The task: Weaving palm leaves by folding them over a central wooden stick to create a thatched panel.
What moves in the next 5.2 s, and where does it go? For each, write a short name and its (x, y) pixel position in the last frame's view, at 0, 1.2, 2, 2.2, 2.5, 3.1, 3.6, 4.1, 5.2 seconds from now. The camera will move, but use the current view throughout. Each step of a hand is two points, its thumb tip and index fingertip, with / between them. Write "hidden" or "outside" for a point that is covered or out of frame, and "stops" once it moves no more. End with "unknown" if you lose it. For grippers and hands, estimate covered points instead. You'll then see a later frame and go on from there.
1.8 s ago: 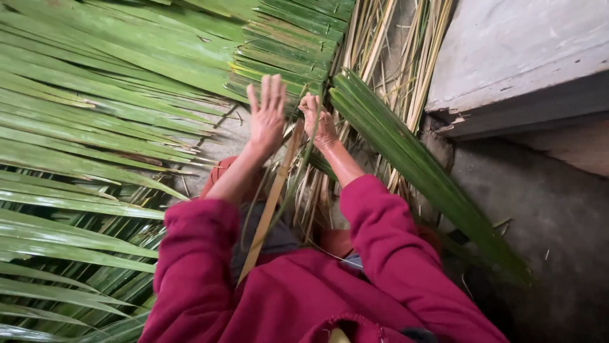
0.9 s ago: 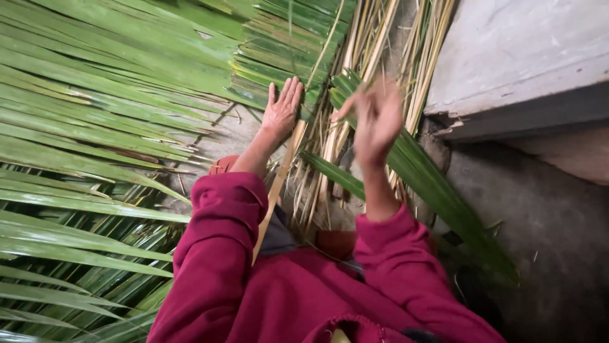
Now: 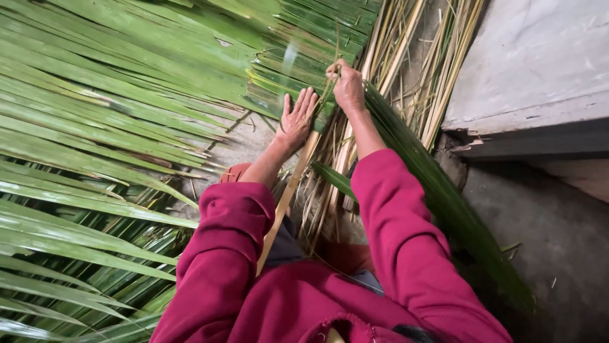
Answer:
long thin stitching strip: (335, 65) (333, 69) (332, 75) (330, 78) (332, 72) (334, 72) (332, 74) (337, 72) (340, 78)
left hand: (309, 118)/(314, 95) (308, 116)/(313, 92) (307, 125)/(313, 98) (309, 126)/(311, 99) (309, 130)/(311, 98) (310, 122)/(314, 94) (312, 122)/(314, 94) (314, 121)/(317, 96) (317, 117)/(315, 94)
right hand: (330, 71)/(329, 72) (311, 114)/(317, 107) (312, 121)/(311, 116) (306, 129)/(309, 129) (306, 129)/(315, 119) (306, 124)/(313, 124) (307, 128)/(310, 126) (305, 133)/(308, 131) (298, 130)/(301, 118)

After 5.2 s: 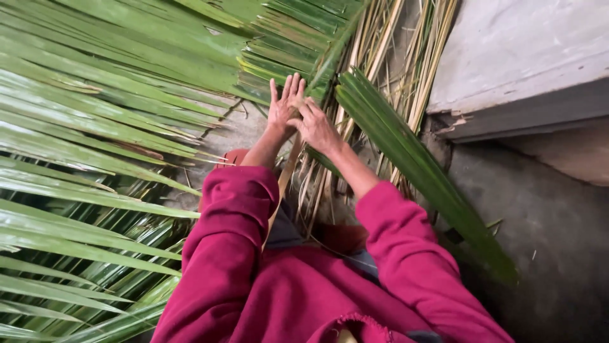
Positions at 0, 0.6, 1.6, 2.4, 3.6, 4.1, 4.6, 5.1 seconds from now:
flat wooden stick: (285, 179) (285, 179) (285, 179) (285, 179) (285, 179) (299, 203) (302, 177) (302, 177)
long thin stitching strip: (328, 62) (302, 147) (307, 126) (291, 144) (302, 127) stops
small bunch of long green palm leaves: hidden hidden hidden hidden hidden (411, 150) (405, 157) (410, 165)
left hand: (306, 104)/(303, 80) (302, 103)/(304, 81) (303, 110)/(308, 82) (301, 103)/(307, 83) (303, 111)/(308, 90) (308, 134)/(305, 117) (327, 147)/(328, 136) (335, 159)/(336, 150)
right hand: (287, 118)/(289, 106) (300, 113)/(299, 109) (298, 116)/(294, 118) (286, 137)/(283, 144) (309, 148)/(315, 122) (389, 153)/(402, 136) (392, 162)/(401, 149) (400, 169)/(410, 157)

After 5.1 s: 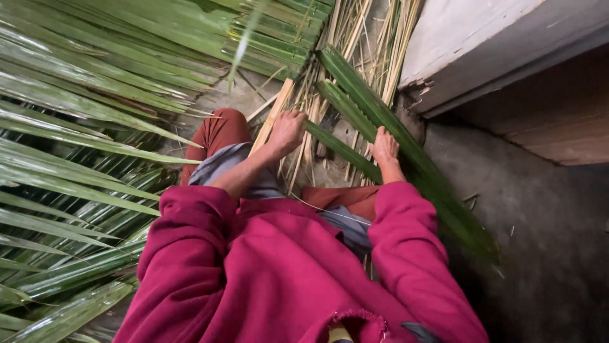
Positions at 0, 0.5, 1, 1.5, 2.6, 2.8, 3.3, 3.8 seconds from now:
small bunch of long green palm leaves: (381, 141) (379, 145) (382, 146) (386, 143) (361, 137) (363, 144) (368, 140) (335, 124)
left hand: (305, 128)/(306, 120) (304, 132)/(306, 123) (308, 137)/(311, 130) (313, 138)/(315, 132) (330, 108)/(329, 113) (326, 113)/(327, 114) (315, 112)/(315, 120) (279, 95)/(273, 106)
right hand: (371, 145)/(381, 134) (370, 146)/(378, 135) (377, 150)/(385, 141) (383, 145)/(391, 137) (349, 117)/(347, 95) (347, 120)/(342, 100) (338, 119)/(329, 105) (308, 104)/(304, 93)

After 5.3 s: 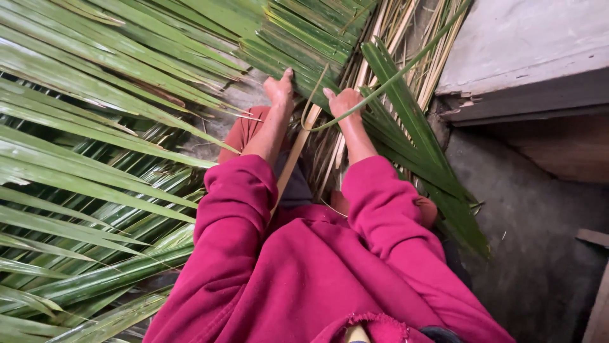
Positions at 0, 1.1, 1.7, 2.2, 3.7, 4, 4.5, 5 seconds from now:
thatched palm leaf panel: (316, 30) (316, 30) (316, 30) (316, 30) outside outside outside outside
flat wooden stick: (294, 157) (294, 157) (294, 157) (294, 157) (302, 124) (305, 125) (311, 123) (307, 143)
small bunch of long green palm leaves: (338, 100) (330, 103) (329, 104) (329, 94) (334, 71) (333, 60) (317, 40) (306, 25)
left hand: (290, 70)/(284, 75) (295, 75)/(285, 82) (293, 77)/(285, 83) (323, 89)/(308, 102) (320, 55)/(313, 73) (320, 53)/(314, 65) (333, 41)/(324, 52) (318, 18)/(308, 33)
right hand: (325, 94)/(340, 103) (323, 89)/(340, 97) (318, 87)/(337, 95) (321, 85)/(341, 94) (329, 58)/(344, 68) (340, 53)/(350, 62) (339, 36)/(345, 45) (338, 31)/(336, 39)

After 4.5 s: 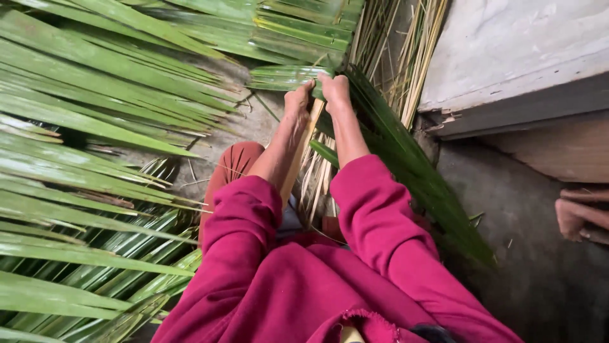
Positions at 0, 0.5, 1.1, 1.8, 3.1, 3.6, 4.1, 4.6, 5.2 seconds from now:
thatched palm leaf panel: (306, 29) (306, 29) (298, 50) (294, 50) (288, 42) (300, 29) (303, 35) (287, 42) (293, 39)
flat wooden stick: (296, 162) (289, 179) (283, 187) (281, 184) (281, 175) (287, 177) (290, 173) stops
long thin stitching strip: (394, 118) (394, 118) (394, 118) (394, 118) (394, 118) (394, 118) (394, 118) (373, 74) (342, 9)
small bunch of long green palm leaves: (300, 79) (287, 68) (281, 89) (282, 88) (268, 79) (271, 55) (272, 54) (265, 81) (269, 81)
left hand: (315, 78)/(308, 87) (296, 64)/(290, 76) (258, 67)/(248, 81) (259, 65)/(256, 80) (292, 81)/(282, 91) (315, 79)/(302, 83) (314, 77)/(302, 78) (300, 81)/(291, 88) (299, 86)/(296, 95)
right hand: (319, 74)/(326, 81) (318, 69)/(318, 76) (311, 92)/(317, 93) (323, 87)/(329, 92) (310, 83)/(326, 76) (315, 75)/(317, 73) (318, 71)/(327, 74) (318, 77)/(333, 77) (331, 29)/(327, 29)

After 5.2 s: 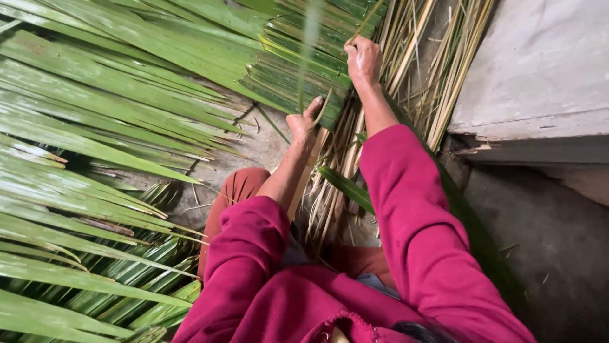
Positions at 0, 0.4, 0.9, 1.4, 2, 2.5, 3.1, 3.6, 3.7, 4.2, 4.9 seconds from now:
long thin stitching strip: (362, 29) (375, 34) (351, 85) (349, 82) (339, 190) (313, 167) (299, 178) (297, 165) (327, 186) (305, 121) (307, 134)
small bunch of long green palm leaves: (290, 95) (292, 97) (291, 95) (288, 97) (287, 95) (290, 92) (297, 87) stops
left hand: (318, 100)/(316, 108) (319, 102)/(315, 115) (319, 102)/(310, 109) (319, 102)/(311, 111) (314, 104)/(309, 112) (319, 101)/(313, 109) (327, 92)/(317, 100) (325, 92)/(317, 100) (325, 89)/(318, 97) (317, 95)/(315, 102) (326, 89)/(320, 99)
right hand: (350, 47)/(347, 47) (372, 35)/(369, 33) (348, 86)/(345, 89) (336, 89)/(335, 89) (331, 92)/(331, 92) (329, 91)/(334, 92) (343, 115)/(349, 124) (351, 110)/(353, 109) (344, 113)/(346, 109) (336, 109)/(334, 109) (333, 110)/(332, 109)

